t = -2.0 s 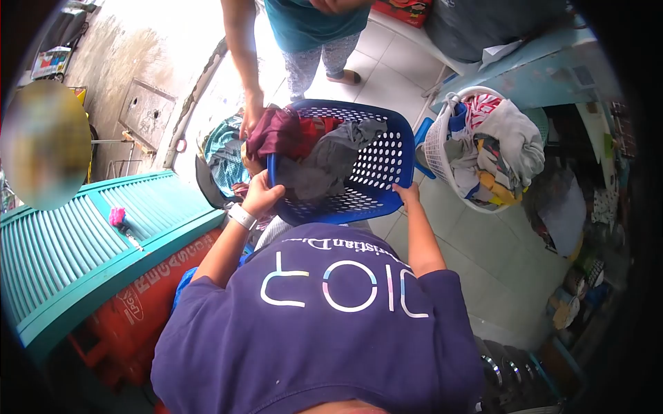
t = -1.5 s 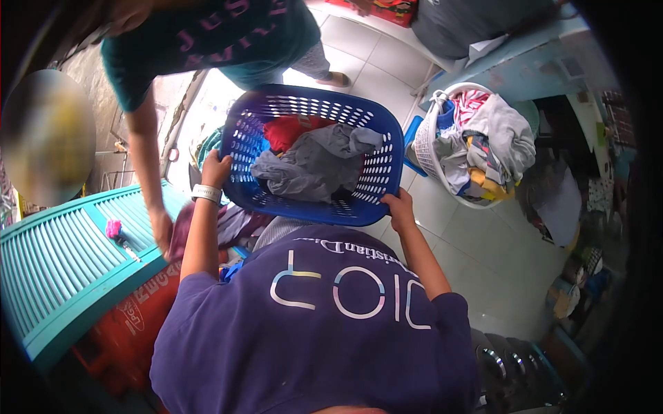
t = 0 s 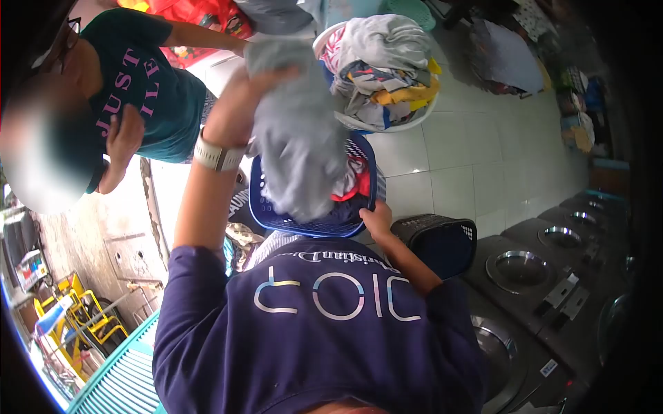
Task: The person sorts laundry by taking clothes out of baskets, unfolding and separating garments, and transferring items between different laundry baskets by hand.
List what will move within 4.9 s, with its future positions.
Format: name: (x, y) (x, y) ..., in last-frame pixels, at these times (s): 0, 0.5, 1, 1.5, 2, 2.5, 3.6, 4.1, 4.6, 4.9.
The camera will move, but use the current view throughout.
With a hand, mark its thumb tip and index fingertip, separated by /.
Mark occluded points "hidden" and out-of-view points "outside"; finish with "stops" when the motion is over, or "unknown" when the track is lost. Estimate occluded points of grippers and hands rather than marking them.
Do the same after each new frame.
blue plastic laundry basket: (321, 188) (343, 188) (334, 179) (334, 192) (343, 192) (371, 185) (383, 180) (387, 183) (406, 189) (426, 199)
gray garment: (296, 140) (358, 46) stops
red garment with white panel: (352, 178) (352, 178) (363, 181) (310, 216) (383, 202) stops
navy garment: (347, 210) (347, 210) (347, 210) (347, 210) (375, 216) (386, 158) (347, 211) (181, 264) (222, 238) (222, 238)
left hand: (289, 72)/(295, 56) (383, 111)/(384, 111) (360, 165)/(369, 159) (295, 212)/(305, 214) (351, 196)/(349, 192) (360, 159)/(369, 148) (355, 238)/(343, 229) (157, 300)/(158, 291) (310, 244)/(314, 239) (305, 217)/(301, 209)
right hand: (363, 210)/(370, 209) (381, 233)/(388, 236) (365, 251)/(370, 246) (354, 271)/(359, 266) (358, 280)/(367, 272) (395, 255)/(399, 250) (439, 217)/(442, 213) (441, 215)/(443, 209) (444, 221)/(447, 220) (448, 229)/(452, 228)

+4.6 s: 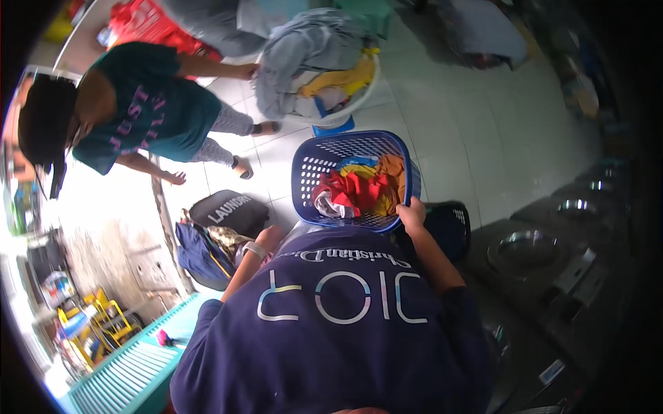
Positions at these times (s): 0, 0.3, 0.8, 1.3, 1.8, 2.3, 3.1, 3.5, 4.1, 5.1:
blue plastic laundry basket: (354, 180) (374, 187) (383, 194) (377, 194) (369, 201) (375, 210) (383, 205) stops
red garment with white panel: (350, 195) (350, 195) (350, 195) (350, 195) (349, 210) (362, 209) stops
yellow and blue garment: (358, 167) (358, 167) (358, 167) (358, 167) (358, 167) (378, 196) (384, 160) (359, 102) (328, 56) (328, 58)
plain yellow garment: hidden hidden hidden hidden hidden hidden hidden hidden (388, 191) (369, 193)
left hand: (280, 240)/(284, 235) (266, 215)/(264, 209) (281, 216)/(278, 211) (312, 206)/(314, 196) (349, 225)/(355, 214) (360, 203)/(360, 196) (361, 158)/(364, 154) (317, 82)/(323, 71) (308, 47)/(304, 32) (384, 219)/(393, 211)
right hand: (400, 206)/(404, 205) (405, 215)/(411, 213) (402, 225)/(410, 222) (407, 223)/(414, 222) (415, 249)/(419, 245) (421, 262)/(423, 253) (428, 261)/(430, 252) (428, 256)/(430, 248) (429, 261)/(431, 254) (429, 263)/(432, 254)

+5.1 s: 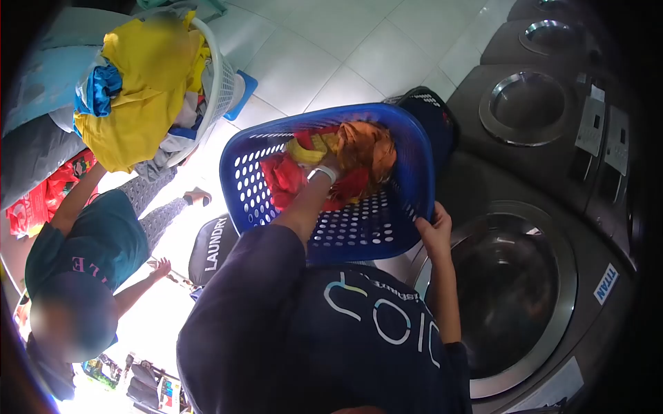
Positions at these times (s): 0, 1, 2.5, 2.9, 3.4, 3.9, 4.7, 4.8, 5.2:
blue plastic laundry basket: (329, 181) (334, 183) (336, 184) (343, 183) (370, 191) (372, 191) (375, 192) (368, 183) (370, 184)
red garment with white panel: (295, 181) (295, 181) (295, 181) (295, 181) (295, 181) (295, 181) (295, 181) (295, 181) (332, 184)
plain yellow garment: (311, 150) (269, 182) (137, 85) (134, 90) stops
left hand: (345, 169)/(348, 152) (229, 200)/(237, 189) (114, 123)/(67, 142) (220, 161)/(188, 136) (270, 193)/(248, 165) (278, 197)/(250, 167) (286, 198)/(250, 165) (289, 197)/(258, 165) (333, 193)/(332, 177)
right hand: (420, 218)/(417, 203) (423, 218)/(422, 206) (432, 221)/(429, 206) (440, 220)/(438, 204) (455, 227)/(454, 213) stops

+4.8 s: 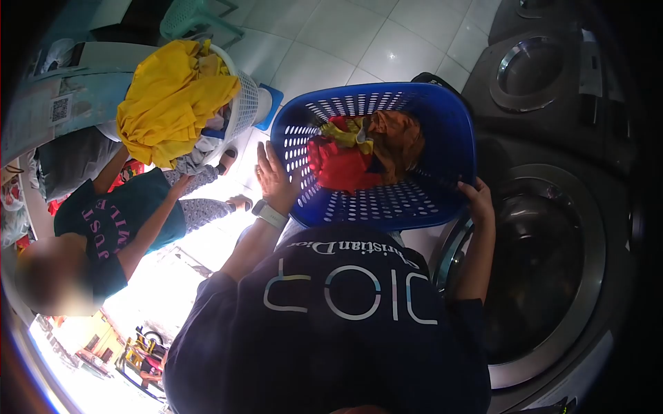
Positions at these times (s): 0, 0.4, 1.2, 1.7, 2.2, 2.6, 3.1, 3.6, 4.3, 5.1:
red garment with white panel: (340, 166) (348, 165) (402, 167) (376, 164) stops
orange-brown shorts: (398, 142) (398, 142) (398, 142) (405, 122) (372, 121) (307, 121) (187, 111) (182, 112) (179, 115) (178, 118)
left hand: (300, 167)/(271, 141) (346, 170)/(345, 157) (391, 189)/(394, 182) (413, 151)/(417, 136) (357, 152)/(363, 138) (245, 96)/(259, 92) (112, 132)/(88, 143) (148, 123)/(139, 120) (153, 112)/(134, 106) (247, 162)/(238, 150)

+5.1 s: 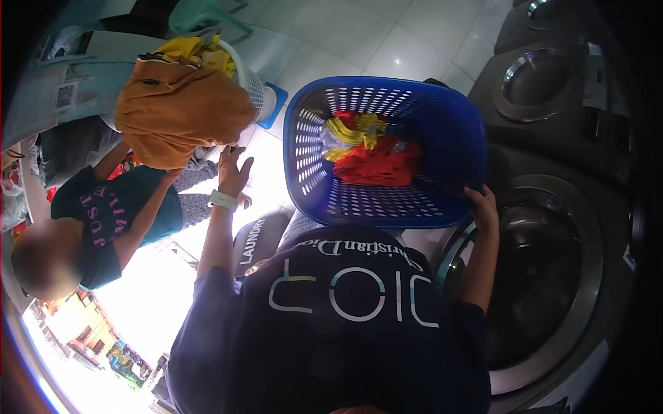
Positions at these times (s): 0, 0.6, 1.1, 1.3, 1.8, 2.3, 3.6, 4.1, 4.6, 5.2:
blue plastic laundry basket: (385, 152) (383, 148) (384, 150) (387, 150) (391, 146) (397, 149) (373, 149) (302, 170) (261, 198) (233, 214)
red shorts with yellow waistband: (353, 134) (360, 124) (376, 143) (397, 143) (373, 109) (392, 139) (355, 201) stops
left hand: (249, 159)/(241, 146) (347, 154)/(349, 142) (387, 168)/(395, 165) (412, 180)/(416, 174) (340, 111)/(358, 87) (341, 152)/(367, 136) (296, 182)/(296, 178) (258, 239)/(260, 229) (236, 277)/(234, 272) (231, 279)/(230, 276)
right hand: (467, 190)/(467, 183) (461, 192)/(462, 187) (463, 189)/(464, 186) (468, 189)/(469, 188) (466, 190)/(469, 190) (463, 190)/(464, 187) (457, 189)/(456, 183) (377, 161)/(383, 155) (323, 172)/(327, 166) (264, 169)/(262, 167)

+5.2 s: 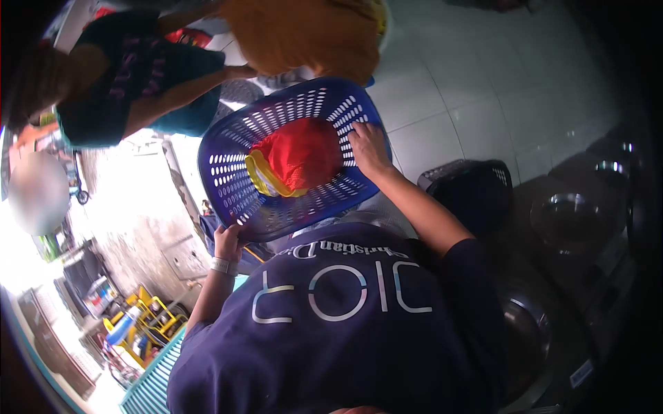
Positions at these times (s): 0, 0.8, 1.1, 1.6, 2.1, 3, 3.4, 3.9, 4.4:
blue plastic laundry basket: (293, 160) (254, 171) (255, 187) (281, 184) (283, 215) (294, 220) (286, 225) (293, 216) (292, 208)
red shorts with yellow waistband: (295, 157) (273, 163) (247, 165) (179, 48) (268, 174) (260, 203) (257, 209) (257, 171) (249, 126)
left hand: (240, 226)/(240, 221) (241, 243)/(240, 235) (254, 238)/(254, 233) (298, 254)/(298, 250) (318, 268)/(315, 264) (323, 273)/(320, 270) (314, 276)/(311, 272) (318, 273)/(314, 269) (317, 264)/(313, 261)
right hand: (356, 139)/(356, 136) (250, 169)/(255, 160) (203, 161)/(203, 148) (124, 23)/(131, 26) (208, 164)/(203, 158) (215, 218)/(207, 206) (206, 215)/(205, 201) (204, 164)/(204, 157) (194, 104)/(197, 99)

